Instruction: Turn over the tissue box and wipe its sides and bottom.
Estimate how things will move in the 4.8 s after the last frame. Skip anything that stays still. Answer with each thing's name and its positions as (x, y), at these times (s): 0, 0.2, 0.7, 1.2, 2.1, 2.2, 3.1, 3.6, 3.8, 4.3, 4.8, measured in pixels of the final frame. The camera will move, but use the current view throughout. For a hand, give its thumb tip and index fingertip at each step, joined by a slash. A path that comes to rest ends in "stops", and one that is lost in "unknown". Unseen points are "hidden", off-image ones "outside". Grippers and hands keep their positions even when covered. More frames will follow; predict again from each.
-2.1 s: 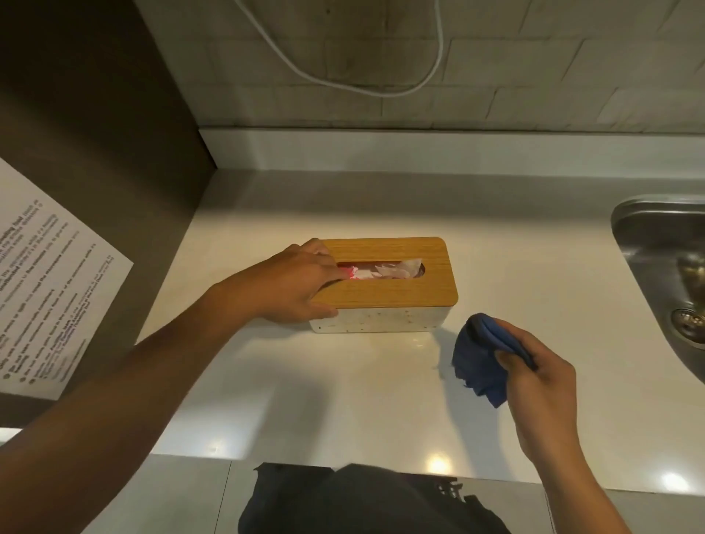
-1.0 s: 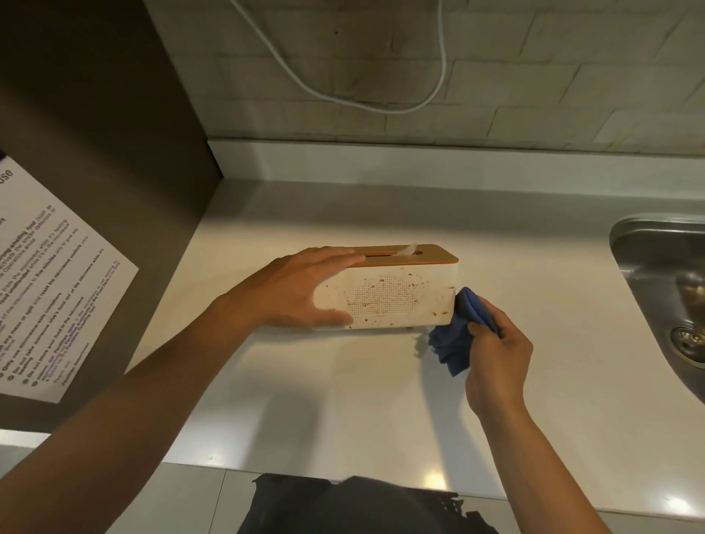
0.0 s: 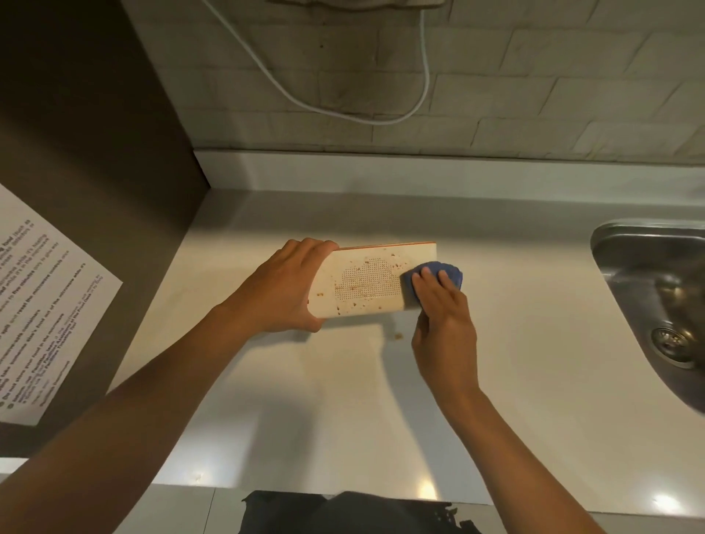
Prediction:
blue cloth: (436, 280) (432, 283) (432, 275) (437, 270) (423, 279) (429, 259) (428, 264) (440, 280) (427, 266) (429, 283) (443, 281)
right hand: (418, 319)/(419, 278) (438, 312)/(433, 280) (419, 314)/(415, 272) (431, 305)/(425, 265) (410, 319)/(399, 280) (407, 288)/(407, 256) (411, 302)/(405, 265) (434, 315)/(431, 278) (435, 281)/(423, 255) (422, 294)/(427, 269) (424, 311)/(427, 271)

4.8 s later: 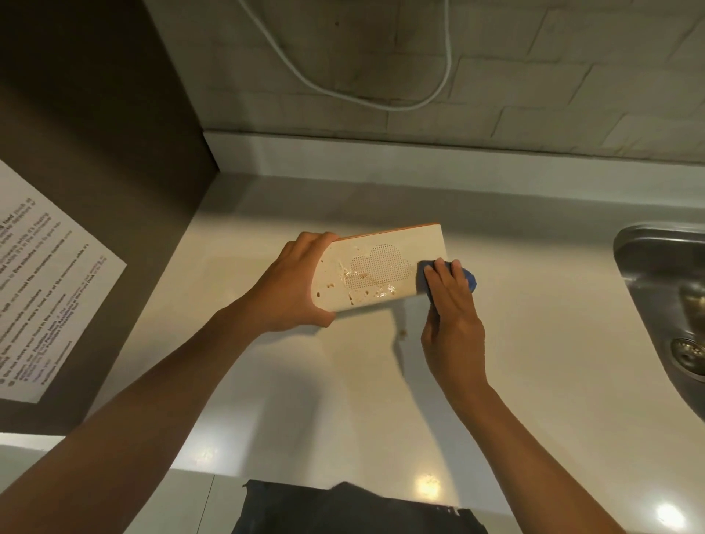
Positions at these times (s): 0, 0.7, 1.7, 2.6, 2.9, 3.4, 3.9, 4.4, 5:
blue cloth: (453, 280) (424, 292) (402, 284) (400, 283) (383, 280) (394, 255) (405, 262) (412, 263) (402, 289)
left hand: (338, 322)/(338, 240) (338, 320)/(338, 240) (343, 318)/(315, 236) (339, 313)/(317, 244) (341, 312)/(315, 242) (341, 308)/(317, 241) (340, 312)/(319, 243) (416, 298)/(425, 243) (389, 307)/(401, 293)
right hand: (431, 310)/(437, 269) (412, 332)/(397, 288) (383, 310)/(372, 279) (390, 315)/(374, 277) (369, 308)/(352, 275) (385, 270)/(384, 221) (411, 298)/(415, 216) (413, 301)/(417, 223) (411, 303)/(415, 228)

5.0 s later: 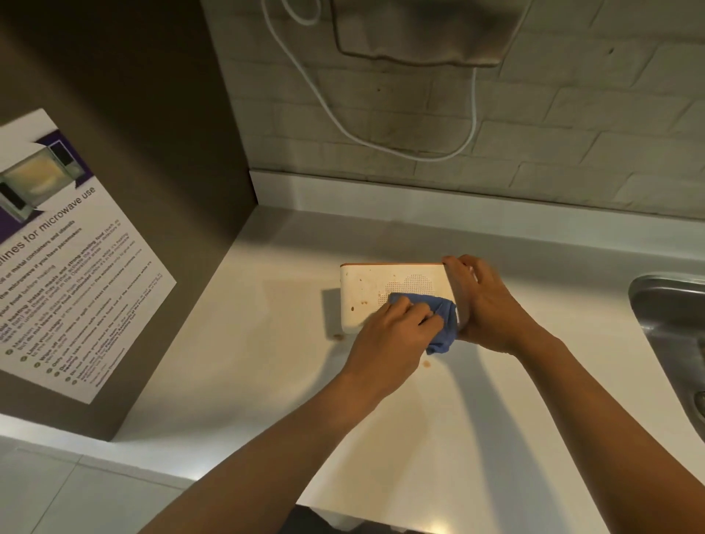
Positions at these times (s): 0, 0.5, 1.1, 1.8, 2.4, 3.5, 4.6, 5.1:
blue cloth: (430, 319) (324, 295) (359, 306) (360, 293) (357, 284) (406, 296) (414, 288) (359, 290)
left hand: (417, 336)/(429, 323) (313, 309)/(305, 287) (368, 331)/(368, 297) (362, 321)/(359, 276) (364, 316)/(366, 276) (402, 320)/(413, 284) (413, 319)/(422, 275) (365, 312)/(371, 278)
right hand: (437, 333)/(443, 264) (438, 333)/(441, 264) (425, 328)/(435, 266) (422, 329)/(433, 268) (421, 329)/(432, 269) (438, 336)/(436, 277) (432, 334)/(436, 275) (422, 332)/(432, 274)

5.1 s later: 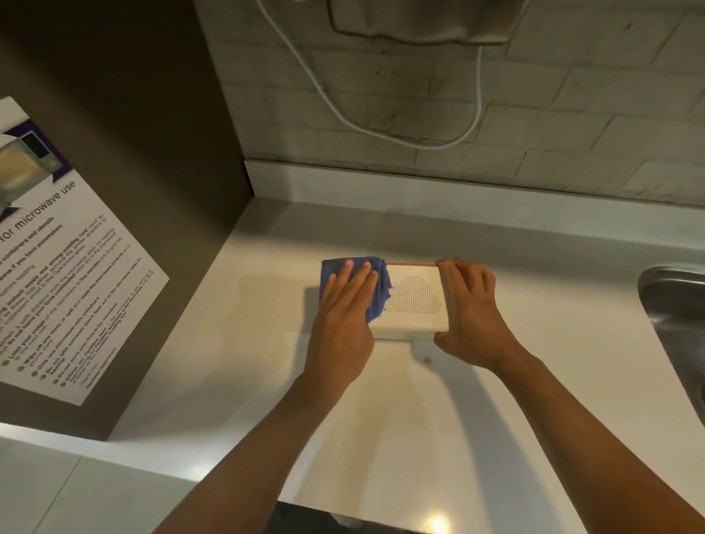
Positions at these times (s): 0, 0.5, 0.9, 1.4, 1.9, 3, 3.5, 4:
white tissue box with wooden lid: (394, 299) (394, 301) (395, 301) (410, 301) stops
blue cloth: (357, 286) (416, 308) (414, 305) (422, 299) (452, 295) (443, 299) (414, 327) (489, 333)
left hand: (363, 309)/(369, 273) (407, 335)/(394, 257) (363, 337)/(359, 261) (370, 340)/(359, 267) (365, 343)/(359, 271) (370, 346)/(358, 274) (376, 343)/(357, 275) (364, 347)/(356, 273)
right hand: (422, 329)/(433, 269) (419, 330)/(436, 270) (425, 331)/(438, 266) (401, 348)/(383, 293) (425, 305)/(430, 277) (418, 313)/(431, 279) (401, 348)/(394, 310) (496, 328)/(490, 307)

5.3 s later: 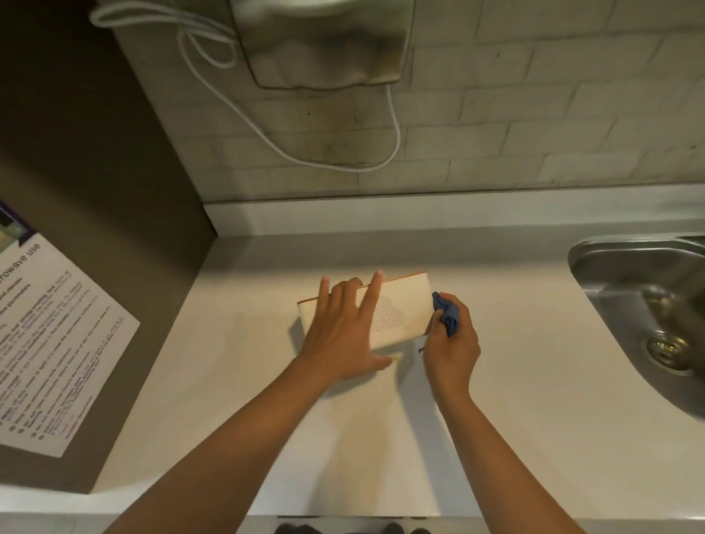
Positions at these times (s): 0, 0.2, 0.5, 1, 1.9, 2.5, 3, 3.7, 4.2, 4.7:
white tissue box with wooden lid: (368, 318) (366, 317) (364, 313) (363, 311) (363, 312) (362, 312) (366, 287) (378, 284) (364, 278) (368, 287)
blue cloth: (446, 314) (445, 314) (413, 311) (416, 315) (422, 300) (425, 304) (448, 312) (421, 309) (425, 283) (419, 300)
left hand: (395, 359)/(376, 269) (413, 345)/(396, 267) (405, 315)/(389, 274) (356, 349)/(342, 282) (363, 348)/(346, 282) (362, 348)/(346, 282) (353, 341)/(329, 273) (368, 326)/(335, 247) (369, 323)/(329, 251) (375, 332)/(334, 261)
right hand: (442, 319)/(442, 295) (442, 318)/(441, 294) (389, 318)/(395, 297) (404, 330)/(401, 303) (404, 309)/(400, 289) (419, 313)/(416, 287) (455, 306)/(454, 291) (409, 294)/(406, 280) (417, 278)/(416, 263) (409, 311)/(415, 280)

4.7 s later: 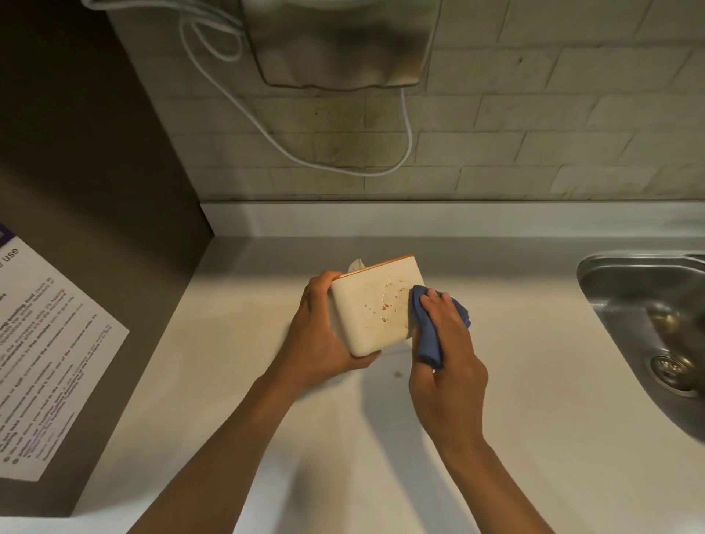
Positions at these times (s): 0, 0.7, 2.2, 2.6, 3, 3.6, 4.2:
white tissue box with wooden lid: (378, 305) (378, 304) (369, 301) (364, 301) (365, 303) (362, 296) (365, 296)
blue cloth: (434, 324) (419, 318) (417, 313) (409, 306) (413, 301) (396, 291) (391, 284)
left hand: (384, 354)/(342, 275) (383, 348)/(342, 276) (363, 349)/(336, 266) (359, 349)/(337, 265) (359, 350)/(336, 266) (357, 343)/(337, 259) (360, 344)/(340, 259)
right hand: (423, 337)/(429, 301) (401, 338)/(400, 301) (424, 334)/(417, 292) (412, 319)/(412, 285) (410, 308)/(412, 279) (376, 309)/(374, 278) (380, 292)/(382, 268)

